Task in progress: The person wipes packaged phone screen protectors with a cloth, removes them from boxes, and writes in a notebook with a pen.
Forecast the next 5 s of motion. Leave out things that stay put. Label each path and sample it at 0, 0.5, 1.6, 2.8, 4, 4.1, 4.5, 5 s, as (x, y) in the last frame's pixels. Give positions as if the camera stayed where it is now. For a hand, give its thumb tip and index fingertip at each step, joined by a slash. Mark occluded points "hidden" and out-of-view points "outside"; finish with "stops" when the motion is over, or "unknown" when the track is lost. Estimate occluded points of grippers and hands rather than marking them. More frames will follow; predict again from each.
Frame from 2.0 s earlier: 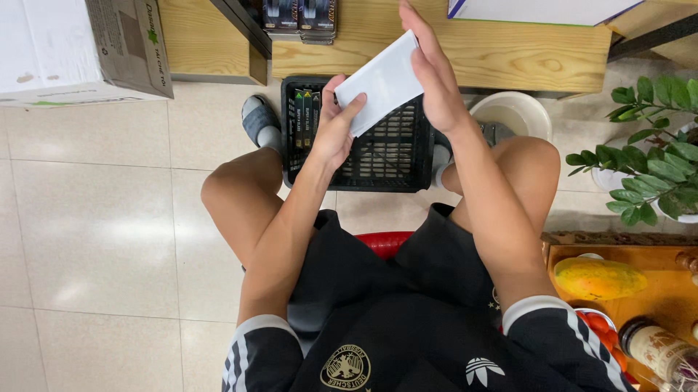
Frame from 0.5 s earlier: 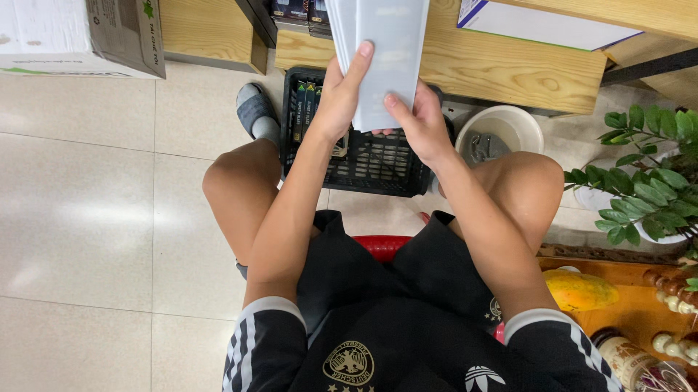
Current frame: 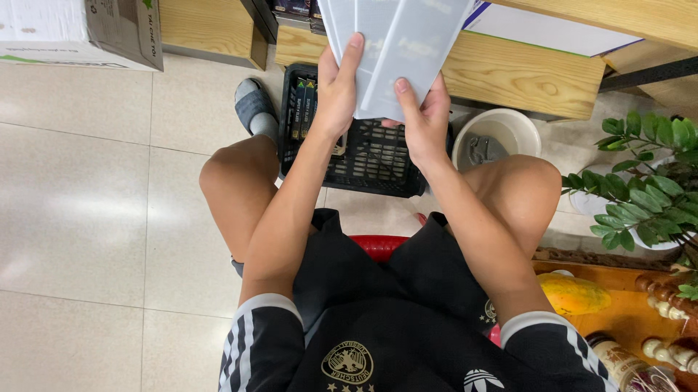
stack of screen protectors in white sleeves: (390, 44) (385, 38) (386, 44) (338, 69) (300, 109) stops
white protector sleeve: hidden hidden hidden hidden (312, 110) (312, 112) (314, 89) (357, 64)
left hand: (356, 38)/(370, 44) (339, 35)/(353, 31) (383, 53)/(359, 26) (364, 64)/(304, 16) (376, 66)/(362, 50) (377, 66)/(361, 47) (350, 43)/(324, 19) (355, 34)/(359, 51)
right hand: (400, 81)/(407, 70) (405, 76)/(405, 67) (395, 82)/(404, 63) (351, 123)/(362, 73) (320, 121)/(324, 122) (321, 122)/(327, 123) (349, 101)/(346, 95) (372, 120)/(369, 118)

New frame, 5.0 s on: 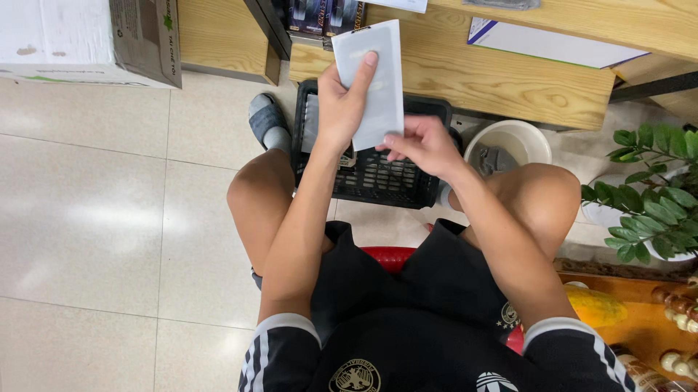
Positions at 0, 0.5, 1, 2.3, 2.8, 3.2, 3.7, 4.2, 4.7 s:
white protector sleeve: (372, 85) (377, 81) (398, 109) (392, 108) (379, 69) (376, 61) stops
black HD+ screen protector: hidden (367, 21) (409, 48) (499, 60) (420, 78) (416, 78) stops
left hand: (371, 59)/(374, 74) (379, 62)/(382, 74) (406, 84)/(405, 94) (399, 82)/(395, 72) (385, 54)/(391, 52) (391, 57)/(388, 62) stops
right hand: (386, 137)/(383, 135) (385, 128)/(384, 138) (452, 69)/(440, 71) (549, 50)/(500, 34) (446, 78)/(399, 74) (442, 81)/(396, 75) (442, 81)/(400, 73) (440, 80)/(394, 73) (439, 79)/(392, 72)

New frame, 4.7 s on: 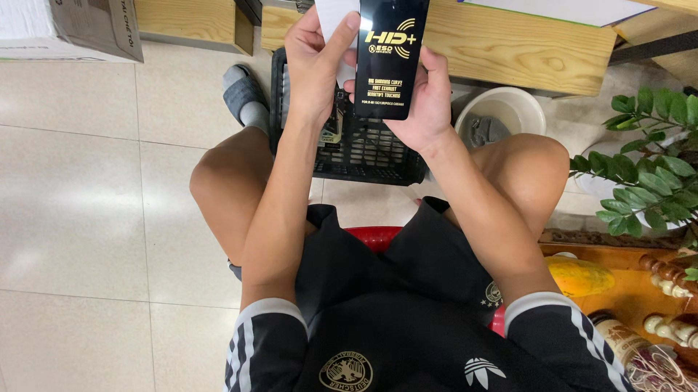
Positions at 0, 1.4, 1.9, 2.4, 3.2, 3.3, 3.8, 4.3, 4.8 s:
white protector sleeve: (338, 22) (340, 47) (339, 37) (340, 35) (396, 57) (399, 64) (400, 100) (401, 109) (396, 86)
black HD+ screen protector: (388, 47) (372, 41) (374, 35) (376, 33) (508, 13) (511, 14) (466, 20) (460, 34) hidden
left hand: (357, 16)/(356, 25) (347, 16)/(362, 13) (350, 16)/(363, 9) (354, 19)/(364, 14) (397, 55)/(382, 74) (402, 63)/(373, 80) (416, 91)/(400, 104) (417, 88)/(416, 98) (402, 62)/(403, 65)
right hand: (419, 46)/(366, 38) (399, 52)/(403, 22) (400, 53)/(405, 26) (402, 52)/(407, 26) (545, 14)/outside (567, 12)/outside (514, 13)/outside (557, 17)/outside (477, 26)/(428, 26)

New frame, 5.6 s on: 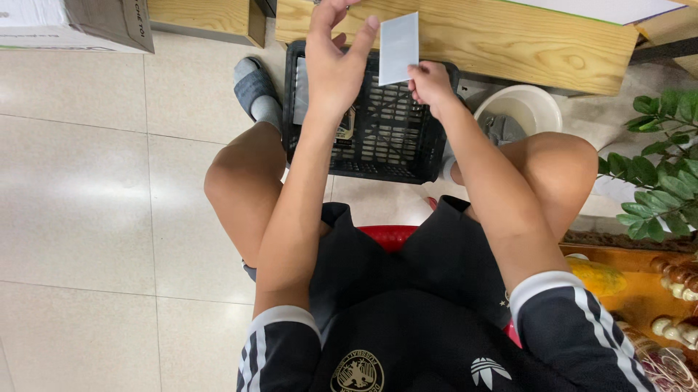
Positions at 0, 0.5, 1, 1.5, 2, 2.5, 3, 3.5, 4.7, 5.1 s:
white protector sleeve: (398, 49) outside stops
white protector sleeve: hidden hidden hidden hidden hidden (323, 93) (360, 14) (399, 53) (426, 110) (399, 35)
black HD+ screen protector: hidden hidden hidden hidden hidden hidden outside outside outside (464, 25)
left hand: (371, 21)/(360, 3) (380, 34)/(370, 11) (443, 100)/(442, 83) (438, 96)/(437, 80) (448, 98)/(449, 81) (444, 88)/(444, 71) (383, 27)/outside (418, 37)/(415, 36) (442, 96)/(439, 83) (395, 23)/(399, 19)
right hand: (408, 67)/(404, 74) (404, 82)/(398, 85) (317, 105)/(321, 110) (318, 103)/(324, 107) (312, 102)/(319, 104) (321, 102)/(329, 102) (386, 45)/(389, 45) (456, 33)/(440, 39) (638, 2)/outside (505, 19)/(440, 9)

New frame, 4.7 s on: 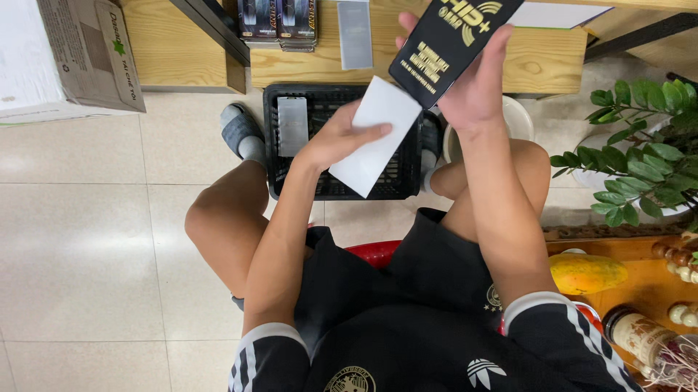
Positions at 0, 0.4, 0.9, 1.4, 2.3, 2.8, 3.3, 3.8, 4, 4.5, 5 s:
white protector sleeve: (375, 137) (339, 78) (328, 59) (325, 58) (339, 63) (314, 66) (312, 68) (313, 66) (328, 84) (357, 97) (378, 111)
black HD+ screen protector: (450, 38) (385, 65) (368, 70) (366, 71) (380, 46) (343, 70) (344, 70) (345, 67) (355, 66) (412, 50) (436, 39)
left hand: (385, 124)/(384, 112) (333, 69)/(337, 65) (336, 63)/(345, 70) (336, 63)/(340, 78) (319, 62)/(335, 57) (328, 67)/(335, 57) (324, 64)/(332, 51) (325, 65)/(332, 51) (342, 72)/(334, 65) (352, 75)/(349, 97) (379, 97)/(375, 111)
right hand: (502, 37)/(439, 6) (417, 56)/(363, 55) (392, 63)/(350, 65) (393, 67)/(353, 66) (391, 70)/(389, 39) (356, 89)/(370, 44) (373, 76)/(372, 48) (373, 76)/(370, 47) (349, 95)/(375, 38) (433, 36)/(411, 23) (478, 22)/(432, 19)

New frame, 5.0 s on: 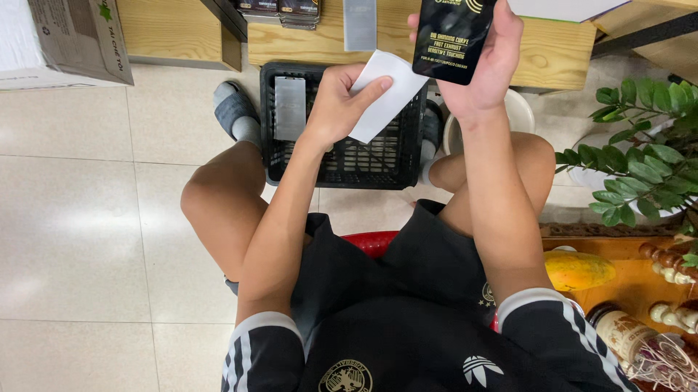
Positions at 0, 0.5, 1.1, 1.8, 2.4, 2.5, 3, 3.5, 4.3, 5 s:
white protector sleeve: (385, 96) (389, 108) (385, 113) (376, 107) (322, 60) (321, 63) (357, 71) (347, 18) stops
black HD+ screen protector: (455, 20) (433, 23) (423, 22) (397, 60) hidden hidden hidden hidden hidden hidden
left hand: (388, 80)/(383, 95) (398, 94)/(396, 105) (394, 87)/(398, 98) (385, 76)/(392, 83) (291, 26)/(279, 8) (277, 24)/(271, 10) (400, 111)/(410, 102) (404, 116)/(412, 111) (397, 107)/(406, 108) (406, 106)/(419, 103)
right hand: (502, 3)/outside (469, 14)/outside (448, 45)/(401, 8) (456, 25)/(394, 48) (360, 84)/(374, 88) (357, 83)/(363, 86) (388, 101)/(383, 83) (379, 60)/(384, 58) (292, 126)/(306, 121) (300, 125)/(302, 124)

